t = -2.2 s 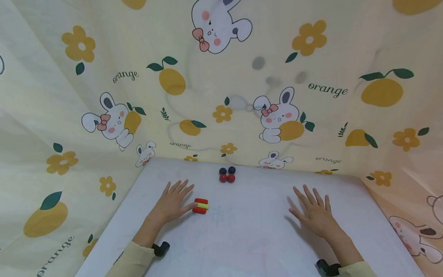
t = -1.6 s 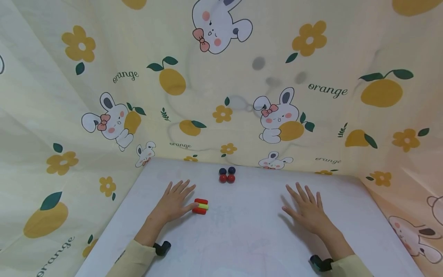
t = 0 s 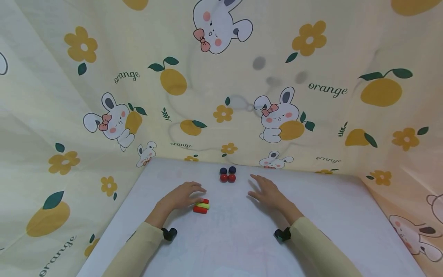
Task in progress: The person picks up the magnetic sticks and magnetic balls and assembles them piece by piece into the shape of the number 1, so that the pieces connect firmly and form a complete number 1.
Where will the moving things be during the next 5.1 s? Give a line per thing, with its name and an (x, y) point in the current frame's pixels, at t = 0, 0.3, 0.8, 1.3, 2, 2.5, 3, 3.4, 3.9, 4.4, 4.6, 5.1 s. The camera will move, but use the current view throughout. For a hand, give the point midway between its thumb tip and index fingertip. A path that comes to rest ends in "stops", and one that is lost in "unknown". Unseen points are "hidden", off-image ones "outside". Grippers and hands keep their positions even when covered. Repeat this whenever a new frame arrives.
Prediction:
red magnetic stick: (204, 201) (204, 201) (204, 201) (206, 197) (216, 198) (223, 202) (228, 209) (231, 213) (236, 214) (240, 215) (241, 214) (244, 213)
red magnetic ball: (232, 178) (232, 178) (232, 178) (232, 178) (232, 178) (232, 178) (233, 180) (236, 181) (241, 182) (247, 190) (249, 192) (249, 195)
left hand: (208, 197) (208, 199) (207, 201) (210, 198) (221, 199) (228, 203) (233, 209) (236, 212) (240, 213) (244, 214) (245, 214) (249, 213)
right hand: (254, 184) (249, 182) (244, 180) (241, 178) (238, 178) (236, 178) (236, 180) (239, 182) (243, 183) (250, 190) (252, 193) (251, 195)

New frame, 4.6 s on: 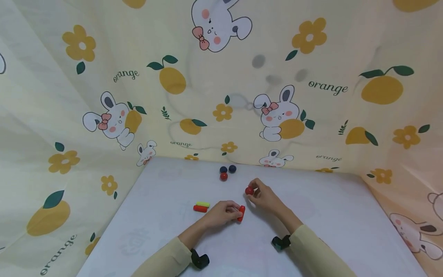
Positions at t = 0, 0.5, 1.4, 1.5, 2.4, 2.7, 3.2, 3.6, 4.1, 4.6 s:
left hand: (246, 213) (249, 212) (249, 210) (249, 210) (251, 210) (251, 210) (247, 210) (236, 197) (228, 181) (228, 178)

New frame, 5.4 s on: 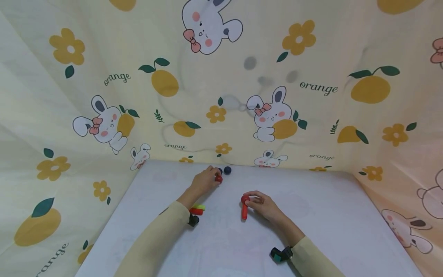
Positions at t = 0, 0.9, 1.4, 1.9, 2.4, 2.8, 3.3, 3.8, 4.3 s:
red magnetic ball: (219, 179) (221, 183) (226, 189) (229, 196) (230, 204) (231, 209) (234, 217) (237, 220) (241, 221)
left hand: (224, 180) (226, 183) (231, 190) (234, 197) (234, 205) (235, 210) (238, 217) (241, 221) (244, 222)

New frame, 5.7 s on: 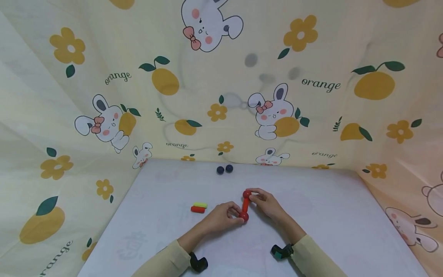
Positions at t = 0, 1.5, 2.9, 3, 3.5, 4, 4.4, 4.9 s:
red magnetic stick: (246, 205) (245, 197) (246, 192) stops
red magnetic ball: (247, 195) (245, 189) (247, 185) stops
red magnetic ball: (244, 217) (245, 206) (245, 200) stops
left hand: (247, 217) (246, 204) (235, 201) (232, 201) (219, 198) (211, 197) (208, 201) (207, 203)

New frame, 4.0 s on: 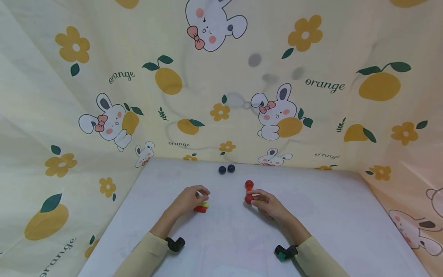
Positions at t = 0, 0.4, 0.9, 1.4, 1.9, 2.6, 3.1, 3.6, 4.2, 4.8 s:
yellow magnetic stick: (204, 205) (204, 205) (203, 204) (204, 204) (205, 202) (215, 200) (226, 205) (232, 209) (240, 210) (243, 211)
left hand: (213, 197) (210, 200) (208, 203) (208, 203) (210, 201) (220, 200) (231, 205) (238, 208) (245, 209) (247, 211)

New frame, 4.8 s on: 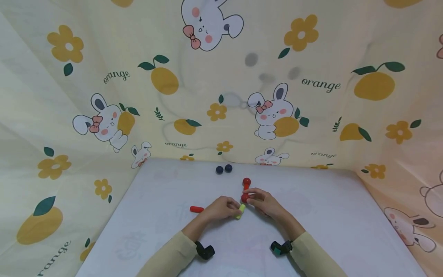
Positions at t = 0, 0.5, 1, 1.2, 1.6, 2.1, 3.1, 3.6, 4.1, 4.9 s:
left hand: (245, 211) (247, 210) (248, 209) (248, 209) (248, 208) (249, 208) (247, 206) (238, 197) (230, 186) (221, 174)

